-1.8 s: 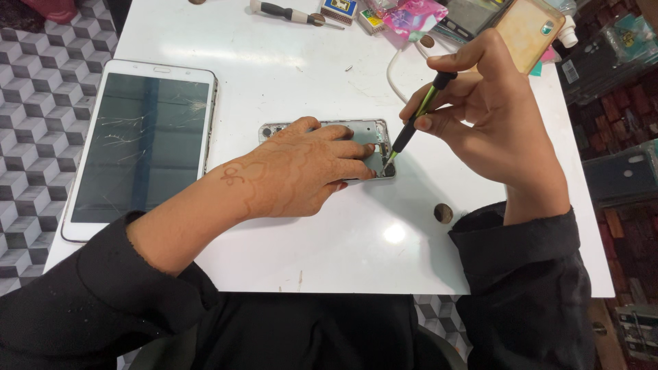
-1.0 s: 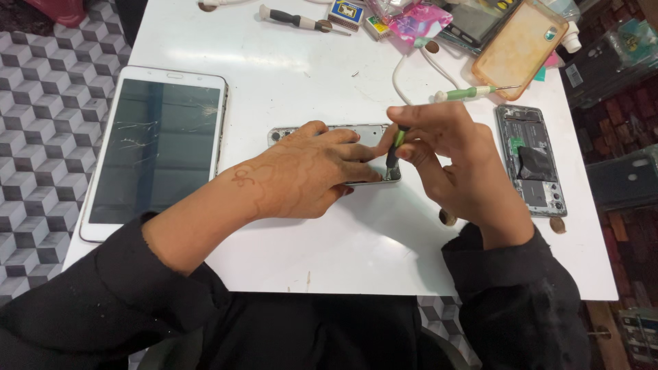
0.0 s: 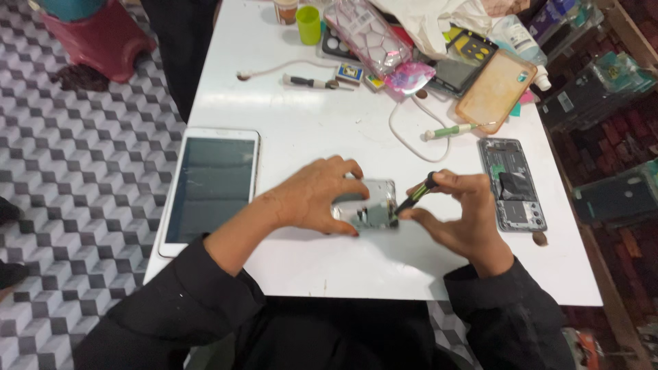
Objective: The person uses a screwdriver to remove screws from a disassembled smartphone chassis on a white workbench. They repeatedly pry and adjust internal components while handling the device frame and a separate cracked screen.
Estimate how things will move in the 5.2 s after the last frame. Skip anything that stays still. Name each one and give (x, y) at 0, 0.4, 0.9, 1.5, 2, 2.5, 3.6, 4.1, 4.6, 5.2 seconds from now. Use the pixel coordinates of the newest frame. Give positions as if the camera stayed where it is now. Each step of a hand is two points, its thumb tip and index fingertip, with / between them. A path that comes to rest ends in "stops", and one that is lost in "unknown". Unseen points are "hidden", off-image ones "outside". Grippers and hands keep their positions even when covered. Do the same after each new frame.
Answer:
black and green screwdriver: (415, 196) (412, 211) (411, 213) (417, 211) (410, 209) (364, 145) (346, 154) (345, 157) (334, 168) (334, 164)
left hand: (351, 236)/(364, 199) (353, 246)/(365, 200) (323, 170)/(326, 170) (319, 187)/(324, 175) (314, 187)/(321, 177) (310, 184)/(323, 176) (305, 184)/(318, 175) (302, 184)/(320, 177) (313, 185)/(316, 181) (315, 191)/(321, 178)
right hand: (407, 211)/(442, 179) (395, 232)/(427, 190) (405, 225)/(434, 199) (413, 220)/(439, 195) (397, 241)/(426, 192) (352, 159)/(385, 113) (341, 168)/(362, 130) (354, 159)/(364, 138) (331, 171)/(345, 152) (328, 174)/(351, 152)

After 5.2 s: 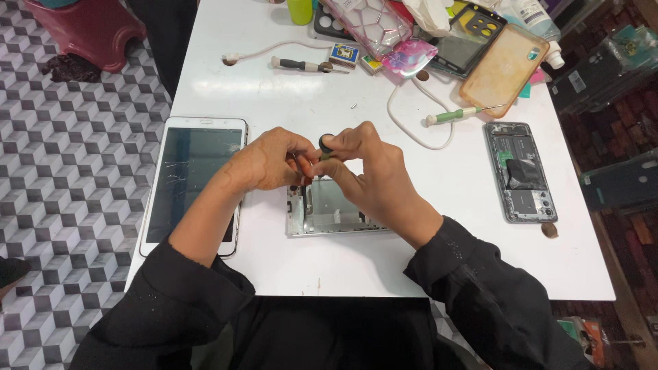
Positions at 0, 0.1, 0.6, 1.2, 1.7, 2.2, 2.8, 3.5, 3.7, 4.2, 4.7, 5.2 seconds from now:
right hand: (318, 165)/(340, 141) (312, 177)/(349, 143) (310, 187)/(340, 147) (321, 169)/(335, 119) (322, 169)/(329, 125) (327, 161)/(330, 121) (331, 156)/(339, 125) (335, 156)/(343, 133) (329, 161)/(347, 142) (325, 165)/(338, 145) (331, 160)/(344, 144) (334, 160)/(345, 151)

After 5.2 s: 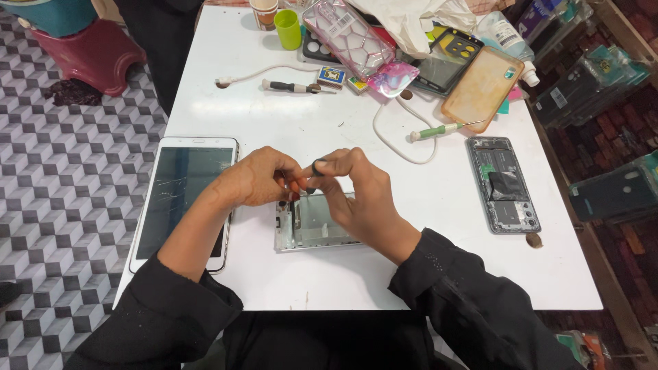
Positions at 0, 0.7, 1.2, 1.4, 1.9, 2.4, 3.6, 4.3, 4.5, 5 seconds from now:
black and green screwdriver: (314, 177) (327, 168) (362, 153) (361, 143) (366, 143) (356, 137) (345, 145) (344, 161) stops
silver smartphone chassis: (330, 221) (332, 220) (333, 213) (331, 202) (308, 190) (306, 201) (308, 206) (312, 212) stops
left hand: (295, 197)/(301, 189) (293, 199)/(304, 192) (289, 192)/(299, 185) (286, 197)/(295, 195) (306, 178)/(301, 153) (320, 242)/(322, 181) (326, 242)/(314, 184) (329, 245)/(316, 185) (330, 249)/(313, 191) (328, 249)/(314, 196)
right hand: (318, 177)/(327, 168) (321, 166)/(353, 145) (351, 148)/(383, 135) (355, 144)/(381, 138) (366, 127)/(389, 114) (349, 150)/(368, 106) (343, 156)/(359, 118) (350, 170)/(357, 141) (333, 176)/(351, 146) (346, 168)/(351, 140)

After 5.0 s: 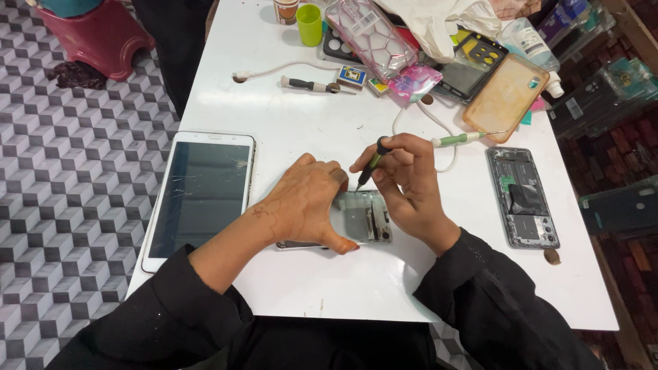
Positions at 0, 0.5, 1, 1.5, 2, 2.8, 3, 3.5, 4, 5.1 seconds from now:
black and green screwdriver: (371, 164) (376, 169) (374, 168) (371, 167) (370, 168) (372, 167) (374, 166) (387, 161) (376, 166) (397, 156)
left hand: (350, 254)/(335, 198) (352, 264)/(340, 204) (352, 232)/(345, 198) (352, 237)/(348, 208) (351, 221)/(348, 205) (337, 199)/(351, 193) (344, 207)/(351, 194) (348, 210)/(351, 199) (349, 211)/(344, 199) (344, 212)/(350, 212)
right hand: (374, 172)/(385, 144) (377, 177)/(390, 146) (379, 180)/(387, 144) (371, 189)/(389, 148) (368, 184)/(380, 146) (376, 176)/(388, 142) (377, 176)/(391, 141) (385, 168)/(412, 134) (378, 174)/(393, 141) (395, 161)/(428, 135)

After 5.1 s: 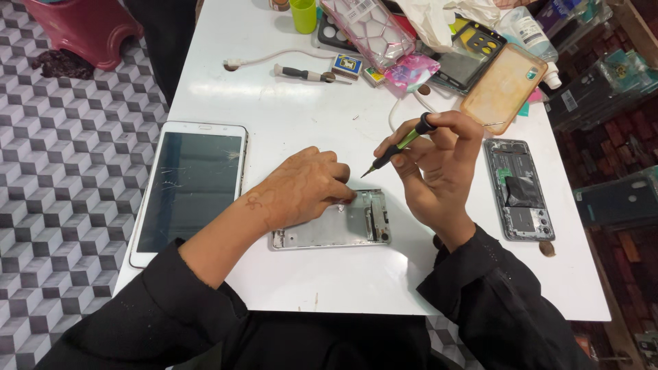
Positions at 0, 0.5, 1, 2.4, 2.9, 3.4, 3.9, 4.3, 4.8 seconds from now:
black and green screwdriver: (397, 147) (389, 148) (370, 154) (357, 161) (356, 160) (357, 161) (356, 165) (360, 166) (354, 168)
left hand: (341, 204)/(347, 205) (329, 197)/(338, 205) (324, 157)/(321, 155) (302, 149)/(306, 145) (290, 130)/(294, 127) (337, 202)/(334, 172) (330, 226)/(336, 193) (331, 225)/(335, 192) (331, 233)/(335, 191)
right hand: (395, 153)/(430, 126) (386, 157)/(417, 123) (367, 167)/(386, 122) (349, 179)/(372, 138) (348, 181)/(370, 134) (357, 174)/(375, 134) (358, 175)/(374, 145) (345, 178)/(375, 144) (346, 185)/(369, 152)

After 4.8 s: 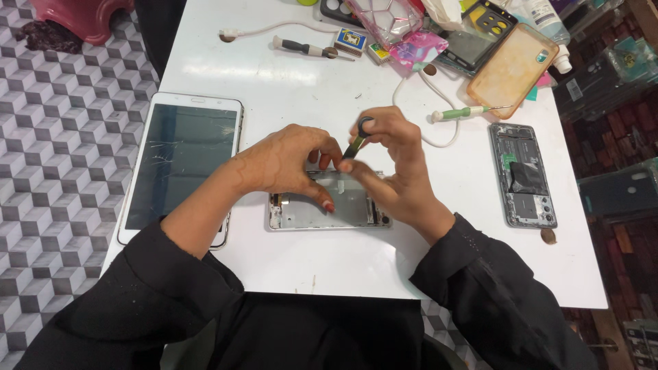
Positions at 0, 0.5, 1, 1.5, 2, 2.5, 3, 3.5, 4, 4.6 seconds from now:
black and green screwdriver: (355, 145) (358, 141) (359, 139) (364, 140) (368, 140) (364, 140) (357, 138) (352, 142) (355, 143) (350, 151)
left hand: (329, 214)/(334, 171) (328, 216)/(330, 174) (328, 216)/(331, 174) (329, 215)/(334, 171) (332, 198)/(338, 168) (331, 196)/(337, 169) (332, 195)/(334, 170) (335, 211)/(335, 169) stops
right hand: (346, 164)/(371, 128) (357, 156)/(376, 121) (364, 152)/(379, 118) (365, 152)/(384, 118) (368, 149)/(391, 115) (365, 150)/(386, 111) (360, 151)/(374, 116) (351, 154)/(363, 115) (355, 152)/(368, 118) (356, 156)/(370, 127)

